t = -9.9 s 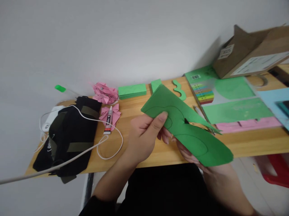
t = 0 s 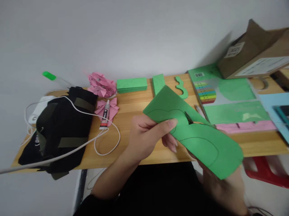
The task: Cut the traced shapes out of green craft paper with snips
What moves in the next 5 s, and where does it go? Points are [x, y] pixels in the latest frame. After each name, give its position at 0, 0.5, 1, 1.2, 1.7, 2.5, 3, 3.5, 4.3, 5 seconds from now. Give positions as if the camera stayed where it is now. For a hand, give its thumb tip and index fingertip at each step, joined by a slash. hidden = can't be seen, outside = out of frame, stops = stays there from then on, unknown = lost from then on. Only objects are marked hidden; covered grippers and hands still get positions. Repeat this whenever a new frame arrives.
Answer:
folded green paper with traced outlines: [190, 131] [188, 131] [188, 134] [188, 135] [188, 135] [182, 130] [184, 124] [169, 121] [147, 129] [170, 142]
black thread snips: hidden hidden [190, 123] [190, 124] [189, 125] [185, 120] [187, 115] [202, 131] [192, 130] [189, 119]
left hand: [178, 120]/[177, 139] [177, 120]/[175, 139] [177, 122]/[173, 140] [178, 122]/[173, 141] [178, 122]/[172, 142] [176, 118]/[167, 135] [178, 112]/[168, 129] [166, 111]/[156, 125] [144, 121]/[131, 130] [164, 127]/[162, 129]

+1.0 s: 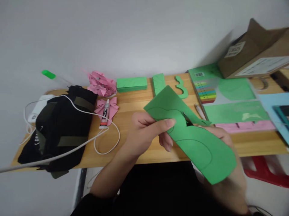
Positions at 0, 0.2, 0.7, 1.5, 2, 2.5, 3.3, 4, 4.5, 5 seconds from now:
folded green paper with traced outlines: [188, 133] [188, 134] [188, 134] [182, 129] [184, 124] [169, 120] [147, 128] [170, 141] [167, 131] [162, 112]
black thread snips: [190, 122] [190, 123] [189, 124] [185, 119] [187, 114] [202, 131] [192, 130] [189, 119] [197, 111] [183, 125]
left hand: [177, 121]/[173, 139] [178, 121]/[173, 140] [178, 122]/[172, 141] [176, 117]/[167, 134] [178, 111]/[168, 128] [166, 110]/[156, 124] [144, 121]/[131, 129] [164, 127]/[162, 128] [164, 122]/[166, 121] [158, 108]/[154, 114]
right hand: [207, 132]/[192, 136] [202, 137]/[204, 135] [202, 133]/[203, 137] [189, 127]/[192, 127] [191, 116]/[194, 137] [200, 120]/[200, 144] [193, 119]/[179, 129] [171, 125]/[178, 126] [183, 115]/[185, 123] [164, 134]/[174, 115]

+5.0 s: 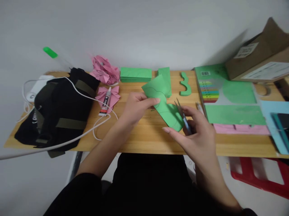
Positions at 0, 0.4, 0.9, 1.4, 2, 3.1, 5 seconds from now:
folded green paper with traced outlines: [164, 104] [163, 104] [164, 104] [165, 110] [169, 113] [172, 107] hidden
black thread snips: [184, 119] [184, 118] [183, 119] [195, 117] [198, 132] [191, 117] [203, 125]
left hand: [161, 100]/[156, 104] [162, 99]/[158, 103] [164, 100]/[159, 105] [164, 104]/[162, 104] [170, 113]/[173, 111] [174, 97]/[166, 107] unknown
right hand: [163, 125]/[176, 108] [168, 122]/[178, 108] [167, 123]/[177, 108] [182, 119]/[181, 122] [181, 130]/[185, 130] [195, 112]/[183, 125] [204, 116]/[186, 122]

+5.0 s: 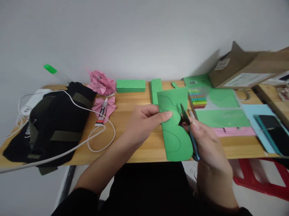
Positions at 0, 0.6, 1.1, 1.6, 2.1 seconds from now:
black thread snips: [189, 129] [187, 121] [187, 118] stops
right hand: [189, 121]/[176, 128] [189, 122]/[178, 132] [191, 122]/[181, 131] [190, 122]/[188, 126] [190, 125]/[182, 132]

